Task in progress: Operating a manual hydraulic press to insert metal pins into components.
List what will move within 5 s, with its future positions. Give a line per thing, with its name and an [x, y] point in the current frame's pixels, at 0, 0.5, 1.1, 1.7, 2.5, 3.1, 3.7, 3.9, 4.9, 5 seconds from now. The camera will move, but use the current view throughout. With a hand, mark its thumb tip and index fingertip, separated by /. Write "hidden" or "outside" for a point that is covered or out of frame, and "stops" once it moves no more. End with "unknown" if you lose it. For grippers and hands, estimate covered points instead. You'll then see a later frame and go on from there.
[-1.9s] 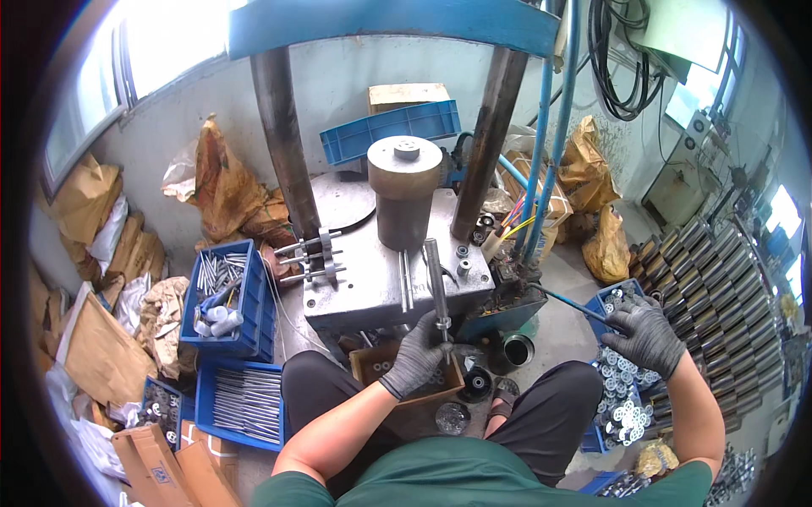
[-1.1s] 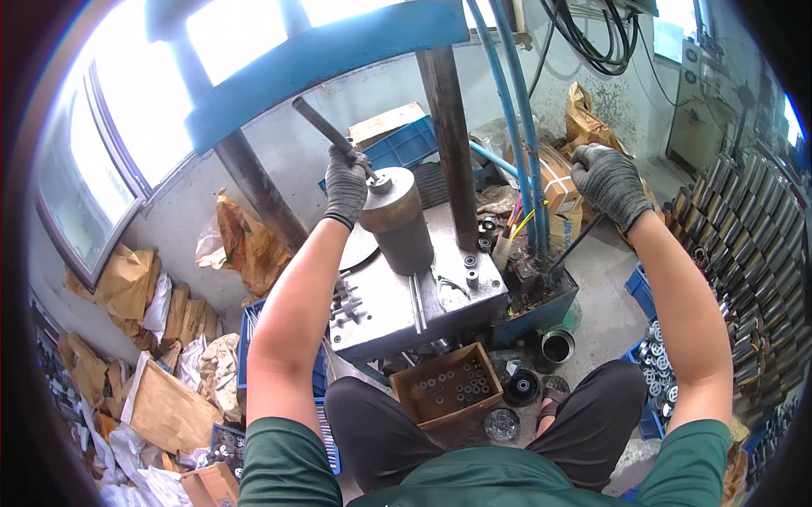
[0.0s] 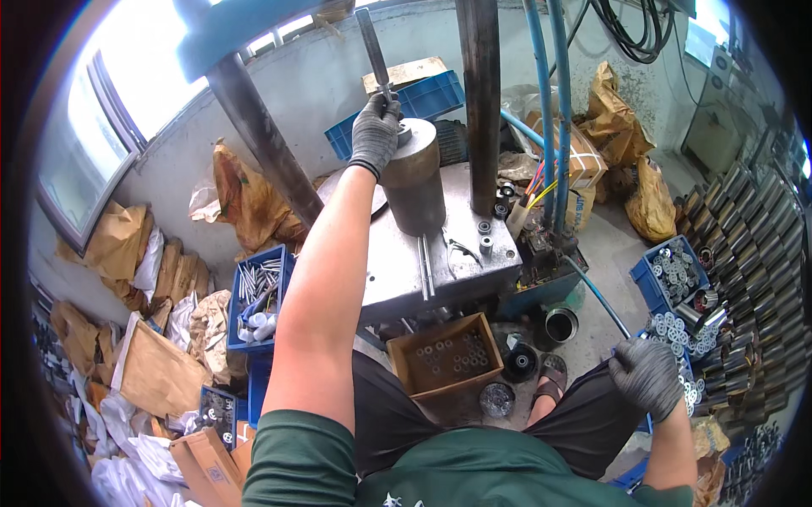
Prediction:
blue press lever with ball knob: [601, 300] [603, 300] [603, 299] [616, 229] [607, 300] [604, 287] [608, 291] [609, 290] [611, 255] [614, 234]
dark steel sleeve tube: [372, 47] [371, 46] [375, 54] [379, 66] hidden hidden [386, 82] [385, 81] stops
steel shaft pin: [390, 101] [388, 98] [390, 106] [394, 120] stops
left hand: [397, 103]/[399, 97] [395, 103]/[396, 97] [398, 105]/[400, 99] [390, 96]/[385, 99] [379, 89]/[388, 92] [381, 93]/[387, 99] [387, 98]/[395, 104] stops
right hand: [615, 364]/[624, 363] [615, 357]/[627, 359] [619, 352]/[631, 356] [635, 154]/[635, 133] [620, 360]/[626, 357] [630, 338]/[624, 322] [631, 345]/[629, 335] [629, 350]/[625, 340] [653, 219]/[650, 208] [638, 165]/[637, 156]

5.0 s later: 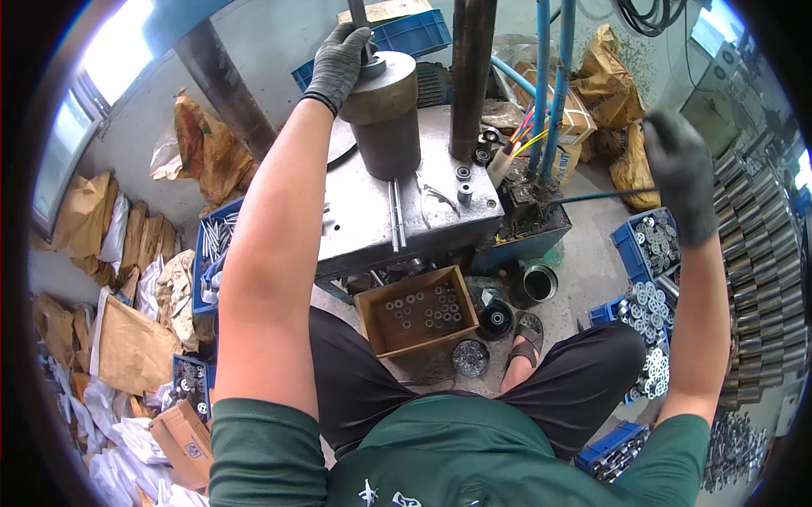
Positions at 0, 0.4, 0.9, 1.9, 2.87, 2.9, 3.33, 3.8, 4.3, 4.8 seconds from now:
blue press lever with ball knob: [606, 194] [599, 165] [601, 182] [615, 248] stops
dark steel sleeve tube: [358, 13] outside [396, 141] [413, 212] stops
steel shaft pin: [365, 52] [357, 56] [435, 240] [379, 256] hidden hidden hidden hidden hidden hidden
round metal rotor core: [370, 67] [365, 65] [444, 256] [391, 265] hidden hidden hidden hidden hidden hidden
steel shaft pin: [392, 217] [392, 217] [392, 217] [392, 217] [392, 217] [394, 217] [387, 222] [441, 240] [478, 255] [479, 262]
left hand: [365, 29]/[370, 30] [356, 33]/[361, 30] [425, 198]/[441, 215] [375, 240]/[375, 235] [393, 250]/[390, 227] [398, 255]/[398, 231] [385, 241]/[385, 230] [447, 271]/[455, 254] [475, 295]/[487, 276] [478, 299]/[486, 282]
right hand: [650, 125]/[649, 115] [603, 58]/[619, 74] [620, 94]/[631, 100] [528, 260]/[533, 242] [472, 201]/[467, 191] [469, 199]/[465, 189] [470, 192]/[470, 181] [479, 213]/[475, 199] [494, 226]/[484, 218] [487, 227]/[480, 231]

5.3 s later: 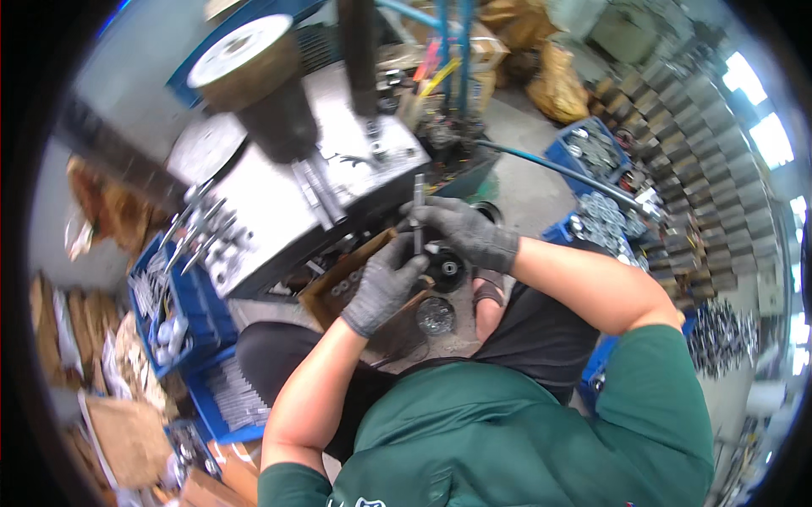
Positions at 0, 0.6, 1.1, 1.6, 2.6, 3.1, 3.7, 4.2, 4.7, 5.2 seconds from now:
steel shaft pin: [419, 215] hidden hidden hidden hidden hidden hidden [437, 250] [396, 241] [376, 250]
round metal rotor core: hidden hidden hidden hidden hidden hidden [551, 190] [392, 212] [388, 162] [406, 144]
left hand: [422, 261]/[424, 238] [407, 288]/[406, 274] [370, 305]/[367, 292] [353, 310]/[352, 297] [361, 313]/[356, 302] [369, 315]/[362, 304] [411, 290]/[405, 281] [442, 271]/[441, 247] [422, 272]/[427, 256] [408, 262]/[410, 260]
right hand: [416, 213]/[404, 213] [621, 253]/[621, 249] [635, 294]/[637, 294] [632, 288]/[632, 288] [625, 297]/[632, 294] [619, 299]/[609, 297] [547, 210]/[537, 186] [396, 238]/[381, 200] [383, 185]/[386, 146] [404, 153]/[409, 134]

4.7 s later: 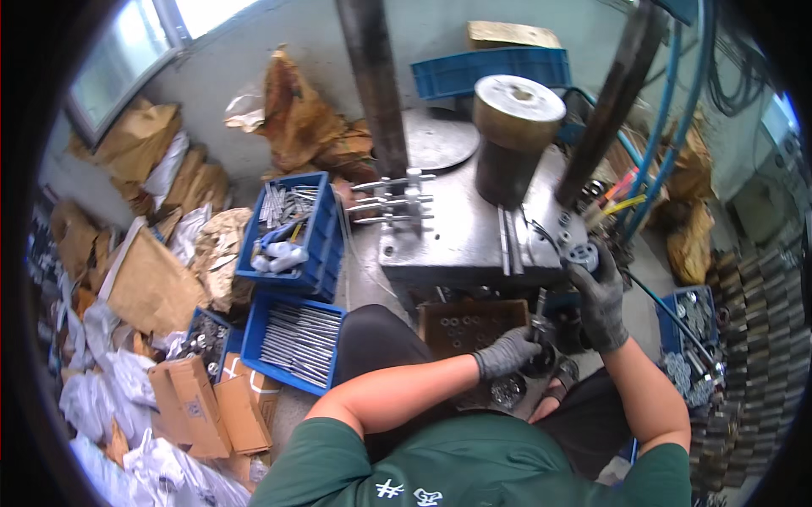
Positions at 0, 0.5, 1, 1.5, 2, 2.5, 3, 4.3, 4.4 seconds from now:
blue press lever with ball knob: [671, 317] [671, 317] [671, 317] [671, 317] [671, 317] [676, 310] [681, 265] [662, 306] [661, 308]
dark steel sleeve tube: [514, 242] [514, 242] [517, 243] [524, 243] [522, 245] [549, 233] [436, 7] outside outside
steel shaft pin: [538, 314] [527, 312] [529, 302] [536, 303] [527, 300] [531, 308] [505, 71] [516, 65] [511, 58]
round metal rotor core: [582, 257] [595, 250] [578, 163] [528, 93] stops
left hand: [540, 349]/[549, 339] [541, 335]/[542, 334] [538, 300]/[541, 296] [539, 290]/[539, 281] [535, 298]/[534, 282] [530, 310]/[535, 265] [503, 64]/[490, 37] [519, 63]/[515, 41] [519, 68]/[511, 48]
right hand: [571, 270]/[582, 244] [591, 257]/[597, 243] [576, 179]/[582, 155] [520, 93]/[533, 81] [655, 258]/[651, 236] [709, 322]/[709, 310] [718, 191]/[723, 187] [674, 353]/[678, 333] [675, 358]/[680, 338]

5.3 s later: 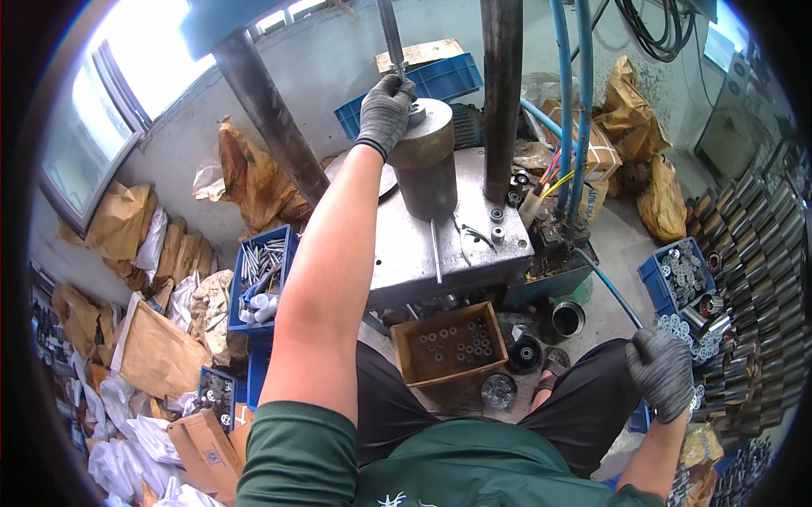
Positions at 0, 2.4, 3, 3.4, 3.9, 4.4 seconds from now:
blue press lever with ball knob: [613, 290] [620, 254] [630, 253] [624, 255] stops
dark steel sleeve tube: [390, 30] [406, 23] [423, 22] [429, 31] [417, 37] [422, 32]
left hand: [411, 82]/[412, 84] [408, 64]/[406, 79] [419, 64]/[425, 79] [423, 62]/[430, 79] [411, 67]/[418, 85] [419, 66]/[424, 83]
right hand: [633, 347]/[641, 347] [679, 268]/[675, 245] [683, 276]/[679, 261] [676, 278]/[671, 263] stops

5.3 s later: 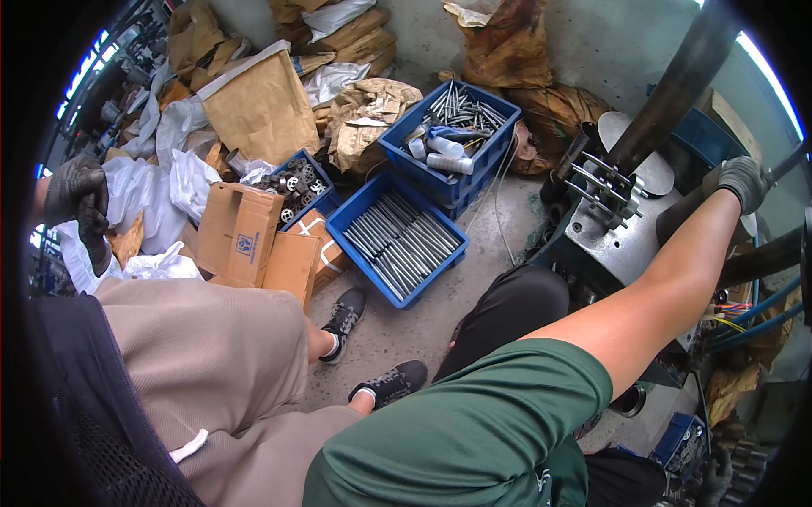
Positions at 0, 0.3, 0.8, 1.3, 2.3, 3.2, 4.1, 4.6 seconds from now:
blue press lever with ball knob: [703, 406] [702, 408] [709, 424] [700, 426] [697, 431] [707, 422] hidden hidden
dark steel sleeve tube: [789, 161] [792, 162] [783, 163] [771, 133] [769, 131] [762, 137] stops
left hand: [766, 177]/[754, 182] [769, 176]/[756, 179] [762, 194]/[758, 187] [745, 175]/[744, 173] [738, 173]/[744, 173] [739, 171]/[742, 169] [754, 160]/[748, 174] [754, 156]/[748, 168]
right hand: [714, 460]/[719, 448] [711, 465]/[718, 450] [706, 472]/[714, 456] [675, 480]/[680, 469] [658, 485]/[660, 482] [696, 465]/[700, 456] unknown

